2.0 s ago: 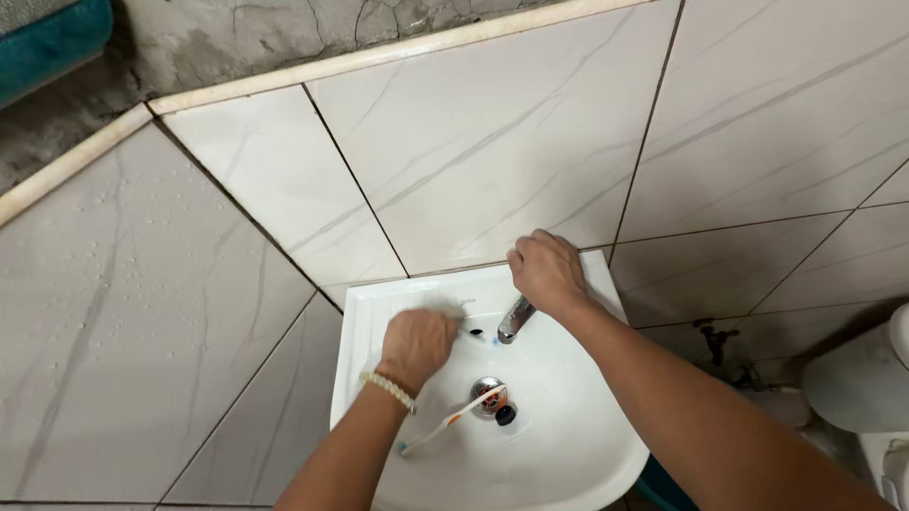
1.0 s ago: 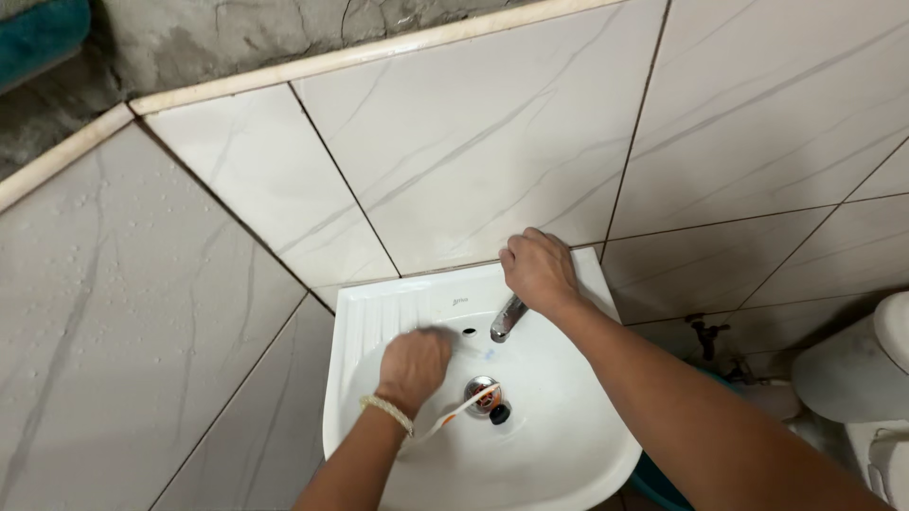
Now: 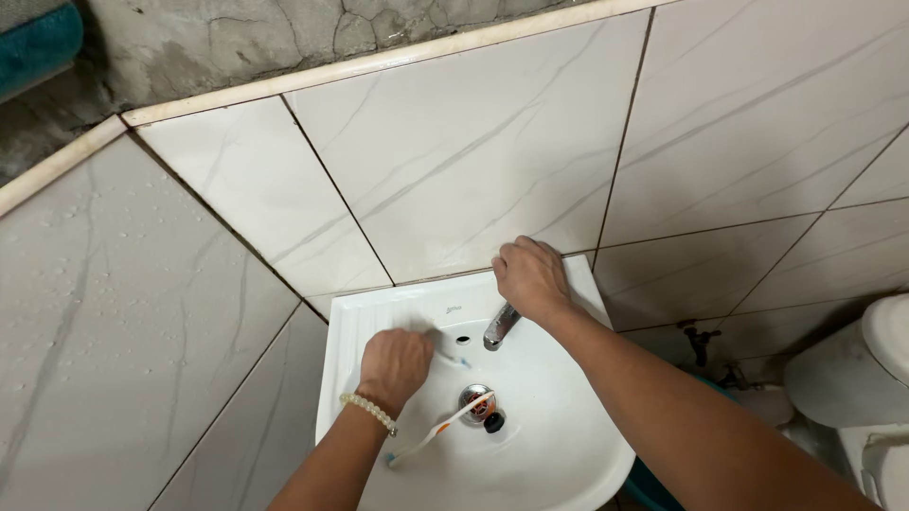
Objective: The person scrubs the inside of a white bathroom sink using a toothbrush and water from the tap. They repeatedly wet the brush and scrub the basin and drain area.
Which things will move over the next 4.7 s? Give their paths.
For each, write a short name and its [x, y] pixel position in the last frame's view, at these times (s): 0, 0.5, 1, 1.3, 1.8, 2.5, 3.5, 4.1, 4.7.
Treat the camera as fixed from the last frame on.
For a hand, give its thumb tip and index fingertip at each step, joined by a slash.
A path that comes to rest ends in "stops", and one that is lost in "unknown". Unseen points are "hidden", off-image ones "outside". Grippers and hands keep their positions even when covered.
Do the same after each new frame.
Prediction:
white toothbrush with blue bristles: [445, 356] [448, 349] [468, 334] [477, 345] [479, 357] [426, 385] [431, 411] [453, 393] [471, 434]
white and orange toothbrush: [442, 426] [442, 426] [442, 426] [442, 426] [442, 426] [442, 426] [442, 426] [442, 426] [477, 440]
left hand: [421, 347]/[412, 362] [422, 348]/[416, 361] [443, 337]/[446, 336] [455, 347]/[449, 352] [461, 358]/[451, 361] [408, 386]/[400, 397] [405, 428]/[416, 410] [421, 409]/[425, 405] [440, 446]/[446, 436]

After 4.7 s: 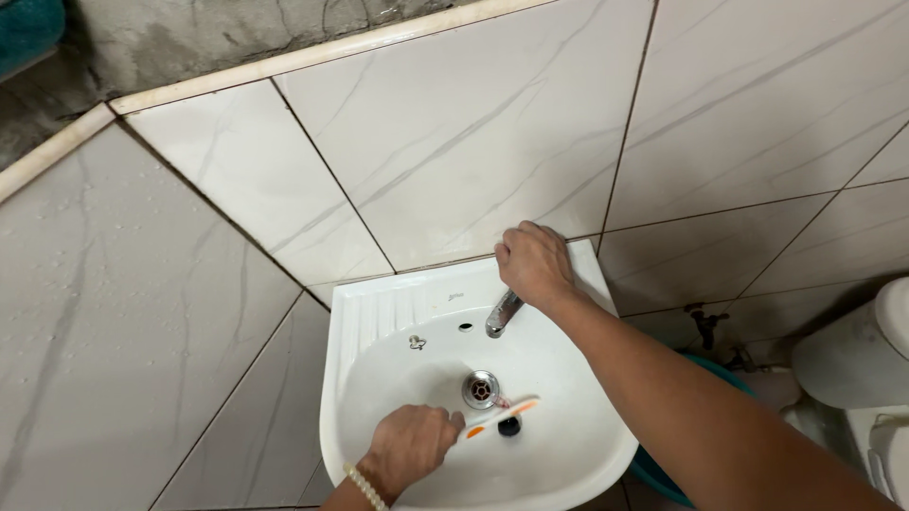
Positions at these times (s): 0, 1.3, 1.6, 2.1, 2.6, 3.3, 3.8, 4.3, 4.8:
white toothbrush with blue bristles: [474, 420] [454, 402] [480, 417] [481, 415] [448, 387] [460, 383] [443, 380] [452, 372] [463, 383]
white and orange toothbrush: [481, 427] [498, 417] stops
left hand: [444, 433]/[450, 422] [432, 417]/[432, 419] [469, 450]/[462, 457] [467, 451]/[462, 461] [421, 398]/[413, 403] [433, 393]/[434, 389] [414, 390]/[419, 391] [419, 394]/[438, 375] [428, 396]/[448, 382]
right hand: [500, 245]/[511, 254] [501, 246]/[510, 253] [499, 246]/[510, 254] [500, 246]/[510, 253] [501, 246]/[510, 254] [500, 246]/[509, 254] [484, 251]/[497, 239] [496, 375]/[489, 308] [511, 365]/[497, 303]

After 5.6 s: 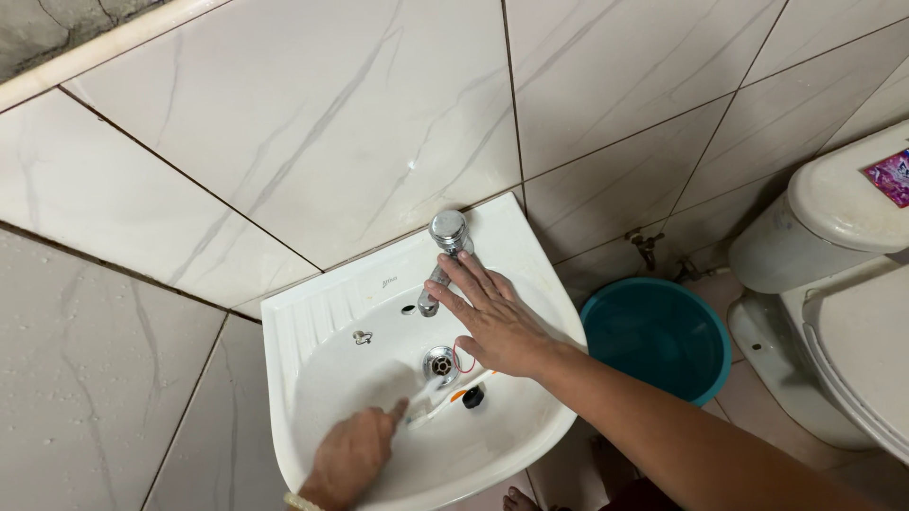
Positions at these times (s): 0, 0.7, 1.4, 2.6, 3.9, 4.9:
white toothbrush with blue bristles: [416, 397] [419, 390] [454, 385] [446, 389] [434, 361] [411, 376]
left hand: [382, 422]/[400, 395] [399, 421]/[401, 401] [440, 410]/[444, 415] [431, 409]/[430, 402] [409, 351]/[406, 366] [393, 377]/[383, 384]

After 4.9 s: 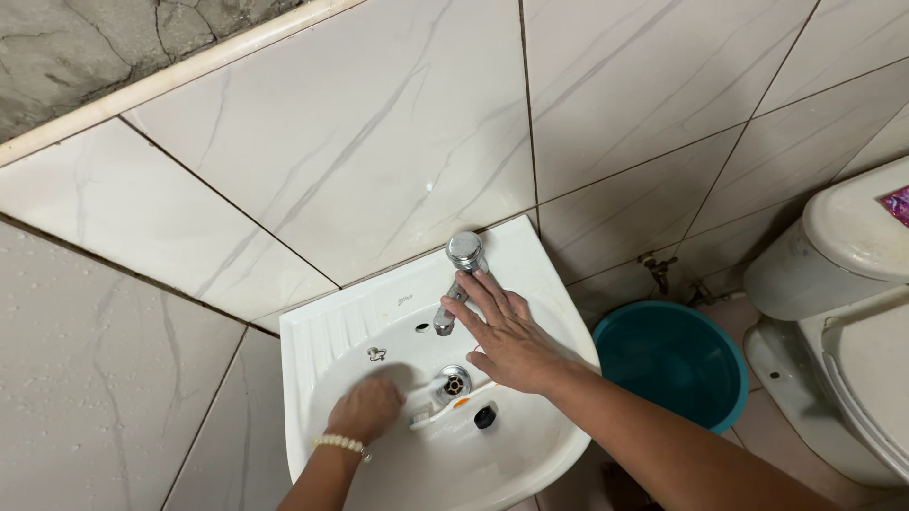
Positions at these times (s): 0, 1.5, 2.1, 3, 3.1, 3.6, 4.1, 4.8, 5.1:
white toothbrush with blue bristles: [420, 390] [423, 407] [441, 373] [442, 380] [444, 384] [441, 382] [461, 394] [445, 403] [453, 401]
left hand: [403, 390]/[393, 397] [410, 414]/[396, 424] [424, 359]/[421, 370] [429, 398]/[425, 400] [430, 405]/[430, 409] [433, 407]/[430, 403] [461, 417]/[455, 414] [448, 435]/[444, 440] [455, 423]/[448, 419]

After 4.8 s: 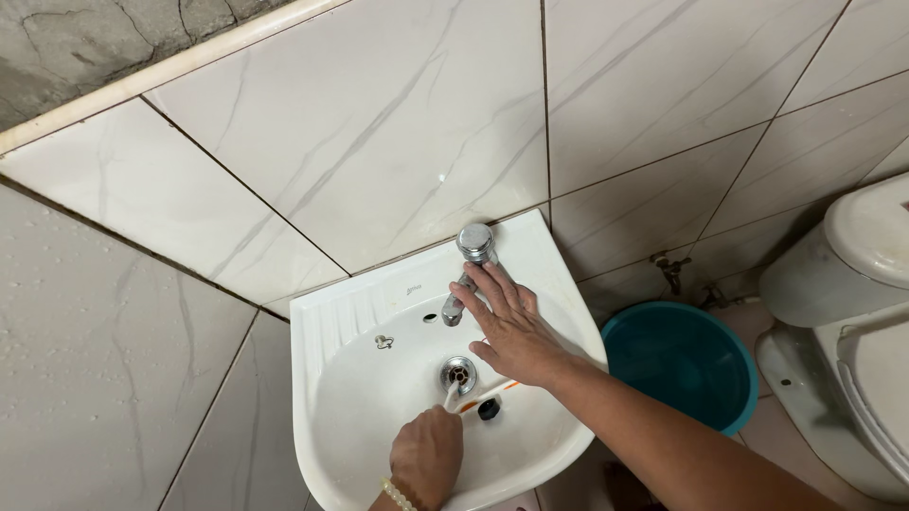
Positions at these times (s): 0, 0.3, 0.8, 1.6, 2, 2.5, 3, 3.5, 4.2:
white toothbrush with blue bristles: [450, 397] [458, 396] [468, 395] [468, 392] [468, 392] [474, 382] [477, 382] [467, 392] [468, 365]
left hand: [452, 429]/[448, 434] [460, 417]/[452, 413] [469, 411]/[460, 422] [473, 427]/[471, 431] [469, 423]/[466, 434] [496, 394]/[494, 415] [504, 407]/[501, 413] [466, 419]/[461, 424] [448, 351]/[439, 355]

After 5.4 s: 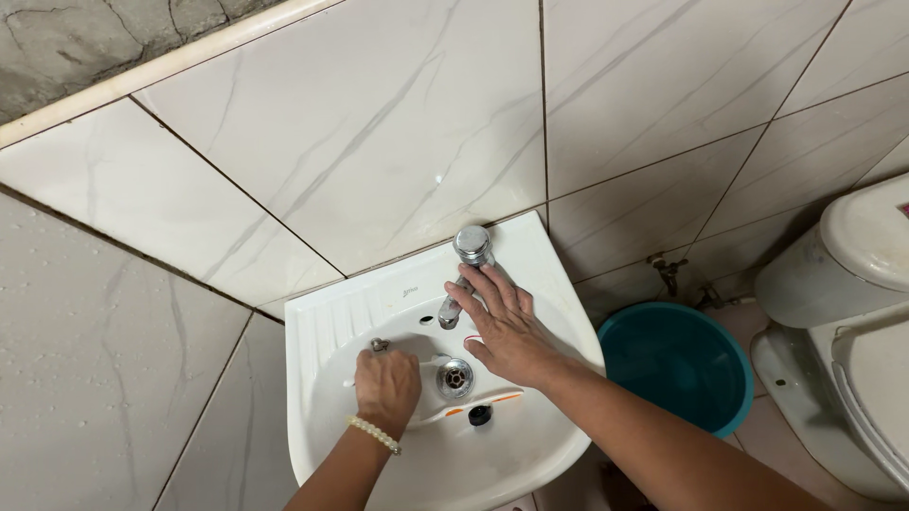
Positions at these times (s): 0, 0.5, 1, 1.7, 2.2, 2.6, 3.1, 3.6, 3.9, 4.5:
white toothbrush with blue bristles: [429, 363] [425, 374] [426, 384] [429, 382] [443, 397] [452, 387] [448, 369] stops
left hand: [411, 362]/[406, 375] [402, 378]/[394, 389] [413, 397]/[403, 404] [409, 382]/[394, 392] [431, 414]/[426, 415] [431, 408]/[429, 407] [432, 367]/[429, 373] [432, 387]/[431, 394] [429, 407]/[431, 401] [427, 387]/[431, 382]

